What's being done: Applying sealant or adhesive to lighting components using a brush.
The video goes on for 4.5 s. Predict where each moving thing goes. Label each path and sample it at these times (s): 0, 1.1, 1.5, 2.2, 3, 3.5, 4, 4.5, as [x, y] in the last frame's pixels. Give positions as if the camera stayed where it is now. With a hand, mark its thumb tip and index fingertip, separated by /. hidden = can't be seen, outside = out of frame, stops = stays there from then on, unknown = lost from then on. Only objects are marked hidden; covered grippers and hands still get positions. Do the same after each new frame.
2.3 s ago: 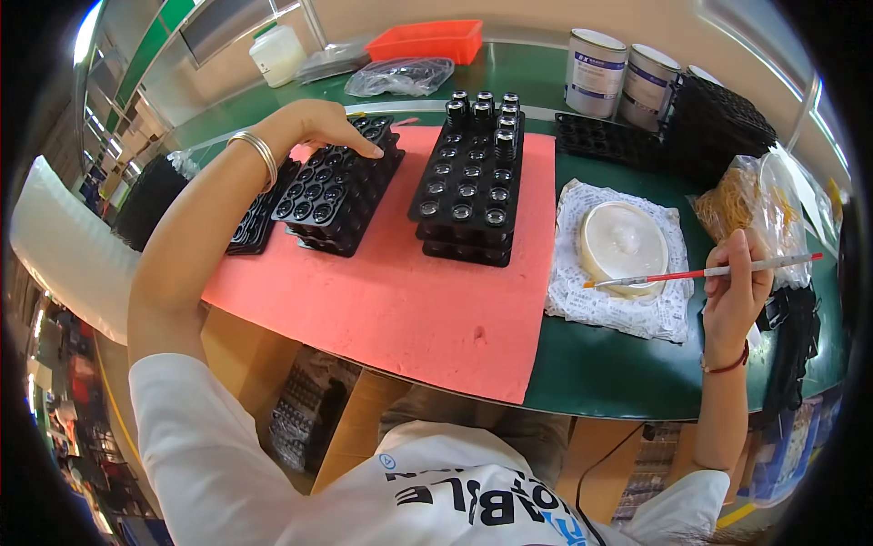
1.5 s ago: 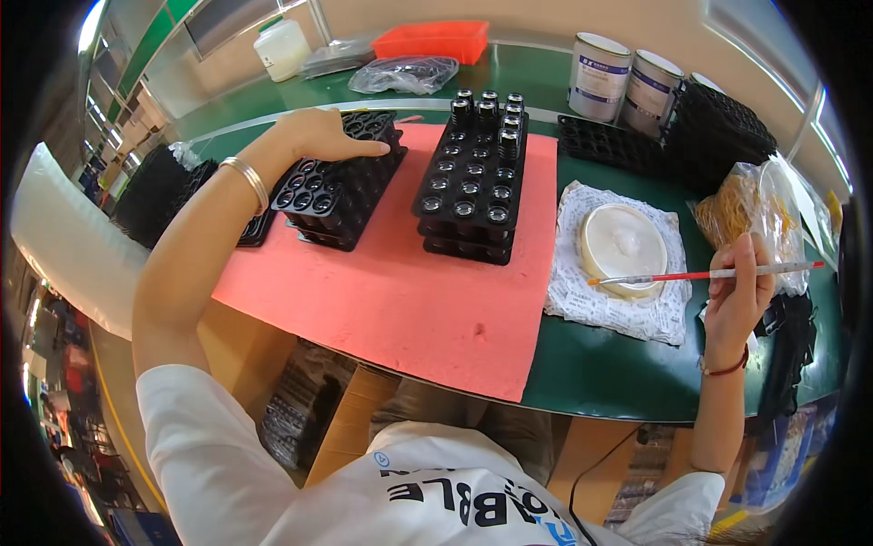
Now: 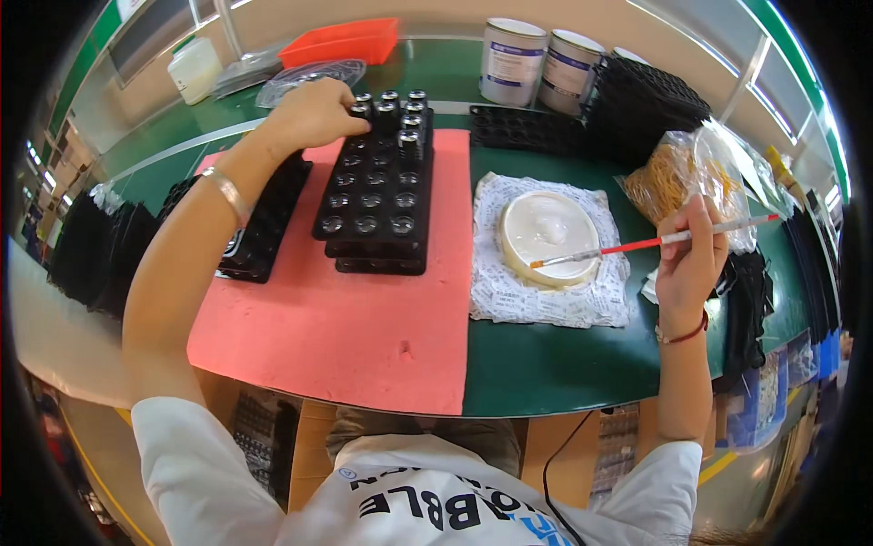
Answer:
red-handled paintbrush: [657, 242] [646, 256] [634, 244] [608, 269] [621, 258] [637, 252] [637, 247] [635, 242]
black cylindrical lens barrel: [359, 117] [465, 299] [467, 283] [472, 286] [468, 285] [469, 280] [469, 288] [472, 287]
left hand: [363, 126]/[344, 108] [457, 324]/[466, 289] [462, 310]/[466, 282] stops
right hand: [700, 199]/[681, 215] [658, 228]/[633, 256] [711, 203]/[675, 236] [690, 215]/[651, 250] [646, 232]/[623, 252] [687, 227]/[650, 249] [660, 217]/[634, 244] [707, 197]/[680, 233]

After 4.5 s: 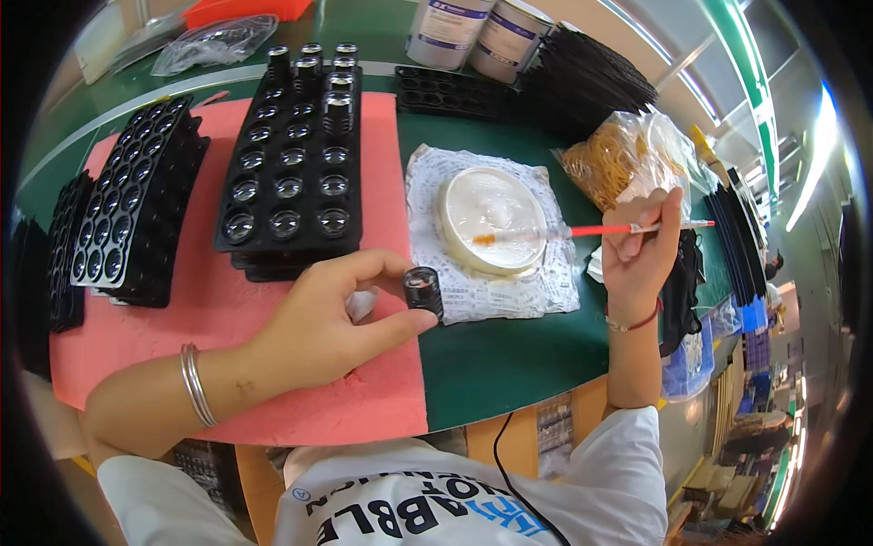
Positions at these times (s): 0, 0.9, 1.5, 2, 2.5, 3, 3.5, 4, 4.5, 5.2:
red-handled paintbrush: [597, 231] [578, 254] [588, 228] [582, 254] [573, 257] stops
right hand: [677, 192]/[649, 226] [663, 208]/[626, 241] [663, 187]/[636, 219] [659, 195]/[632, 230] [658, 201]/[625, 238] stops

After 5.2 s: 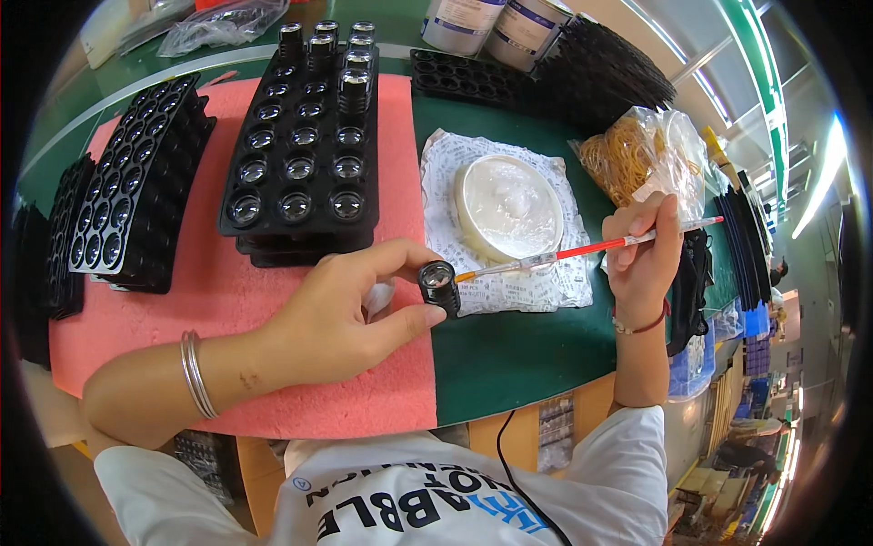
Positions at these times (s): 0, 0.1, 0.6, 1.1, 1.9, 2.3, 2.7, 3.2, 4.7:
left hand: [429, 319]/[435, 283] [430, 318]/[436, 282] [436, 322]/[435, 283] [439, 326]/[432, 283] [441, 330]/[431, 290] [440, 329]/[438, 290] [439, 327]/[437, 288] [442, 334]/[432, 294] [438, 328]/[436, 287]
right hand: [676, 195]/[640, 231] [674, 196]/[639, 231] [678, 194]/[646, 230] [676, 197]/[643, 232] [661, 201]/[623, 234] [660, 205]/[624, 236] [658, 211]/[619, 241] [659, 213]/[618, 244] [667, 189]/[635, 227]

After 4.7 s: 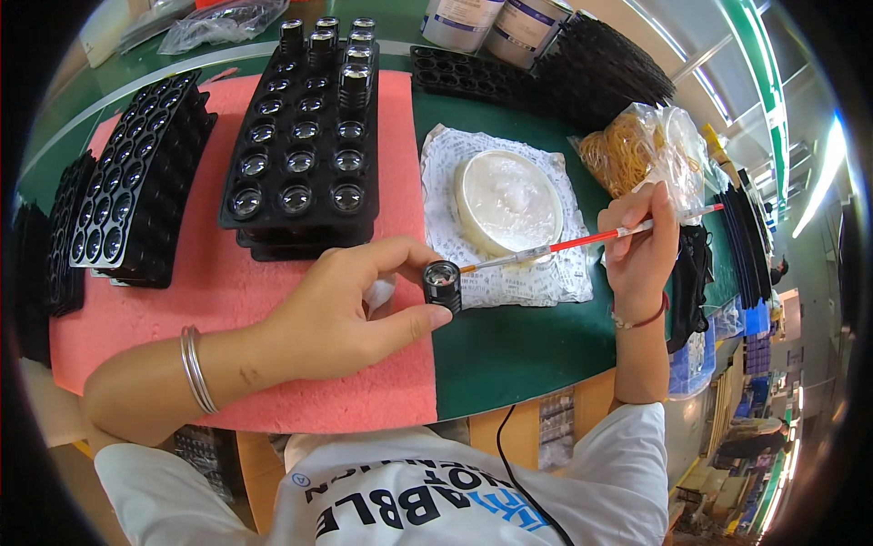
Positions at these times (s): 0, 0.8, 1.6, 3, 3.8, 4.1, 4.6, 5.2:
red-handled paintbrush: [593, 239] [658, 276] [628, 226] [637, 250] [624, 233] [627, 236] [639, 236] [639, 240]
black cylindrical lens barrel: [442, 284] [426, 287] [437, 277] [429, 283] [449, 289] [289, 54] [177, 75] [178, 74]
left hand: [437, 322]/[434, 281] [425, 316]/[431, 274] [431, 308]/[438, 275] [436, 317]/[421, 286] [449, 326]/[432, 290] [287, 117]/[266, 33] [177, 80]/[165, 74] [201, 63]/[178, 46]
right hand: [666, 183]/[634, 221] [708, 292]/[659, 274] [714, 200]/[673, 226] [690, 235]/[644, 256] [688, 215]/[645, 236] [679, 215]/[637, 236] [681, 213]/[636, 233] [670, 210]/[625, 235]

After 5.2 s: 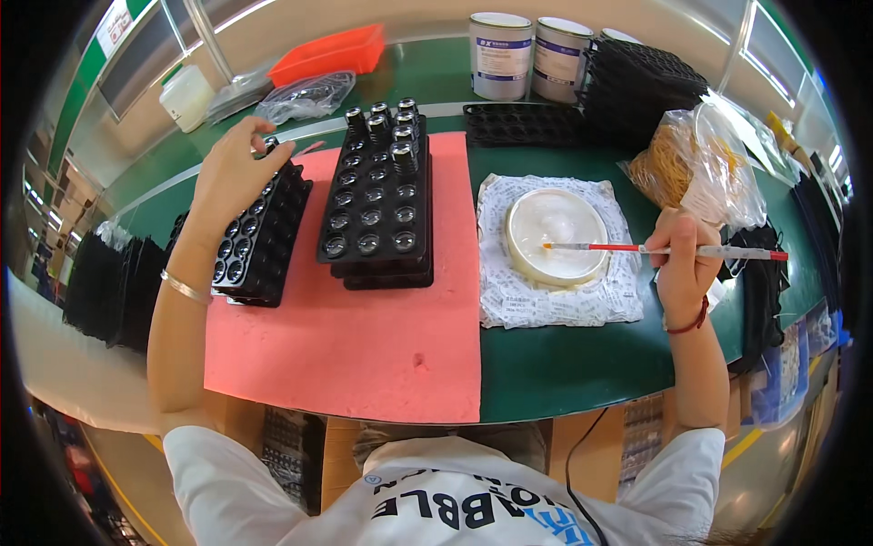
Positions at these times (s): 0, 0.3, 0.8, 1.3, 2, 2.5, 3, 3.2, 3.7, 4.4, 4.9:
red-handled paintbrush: [664, 250] [677, 250] [678, 255] [618, 246] [612, 263] [618, 245] [630, 235] [633, 231] [636, 230] [652, 246] [676, 240]
black cylindrical lens barrel: [404, 160] [404, 160] [400, 155] [467, 299] [476, 294] [474, 293] [259, 159] [214, 131] [254, 155] hidden hidden
left hand: [292, 146]/[270, 132] [383, 171]/[355, 155] [399, 181]/[392, 152] [462, 323]/[473, 296] [475, 316]/[476, 298] [471, 314]/[480, 289] [249, 128]/[244, 104] [221, 139]/[221, 133] [252, 163]/[252, 155] [326, 135]/[313, 107] [344, 128]/[335, 110]
right hand: [686, 213]/[654, 248] [690, 213]/[659, 245] [679, 216]/[652, 249] [695, 176]/[674, 216] [693, 204]/[665, 240] [679, 203]/[651, 234] [694, 193]/[669, 225] [695, 190]/[670, 220] [692, 188]/[667, 217] [691, 221]/[663, 240] [685, 209]/[661, 229]

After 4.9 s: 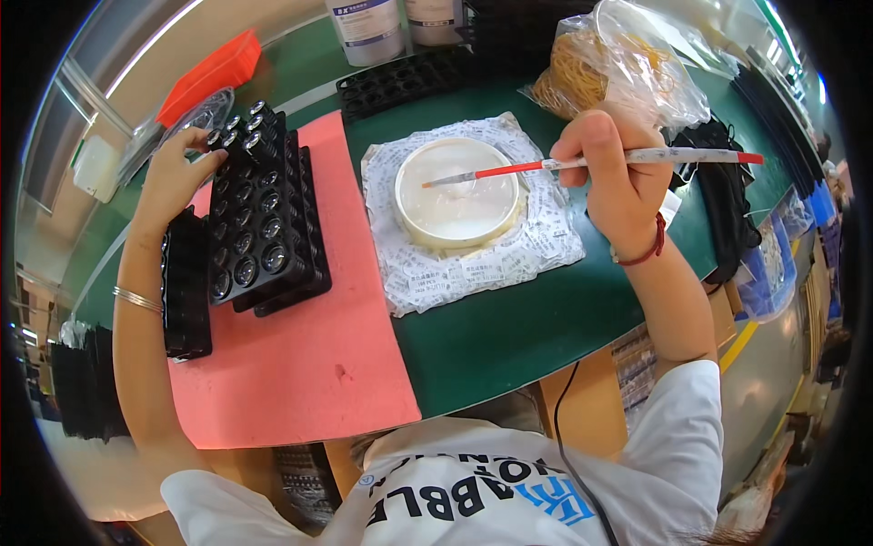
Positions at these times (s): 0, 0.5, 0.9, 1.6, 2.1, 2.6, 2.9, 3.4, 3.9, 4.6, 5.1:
red-handled paintbrush: [589, 161] [575, 174] [542, 182] [512, 216] [522, 180] [531, 183] [530, 182] [530, 184] [531, 186] [543, 183] [534, 186]
black cylindrical lens barrel: [217, 142] [341, 359] [364, 303] [366, 296] [350, 326] [154, 203] [148, 216] [160, 217] [144, 224] hidden hidden
left hand: [215, 155]/[205, 139] [326, 367]/[322, 325] [361, 329]/[365, 299] [365, 324]/[370, 299] [338, 360]/[331, 312] [157, 215]/[147, 207] [150, 222]/[142, 216] [164, 230]/[155, 232] [155, 219]/[143, 213] [241, 161]/[220, 159] [238, 153]/[218, 142]
right hand: [589, 119]/[567, 151] [572, 126]/[554, 171] [624, 83]/[600, 139] [588, 121]/[561, 174] [559, 125]/[544, 164] [559, 132]/[548, 170] [559, 133]/[549, 169] unknown

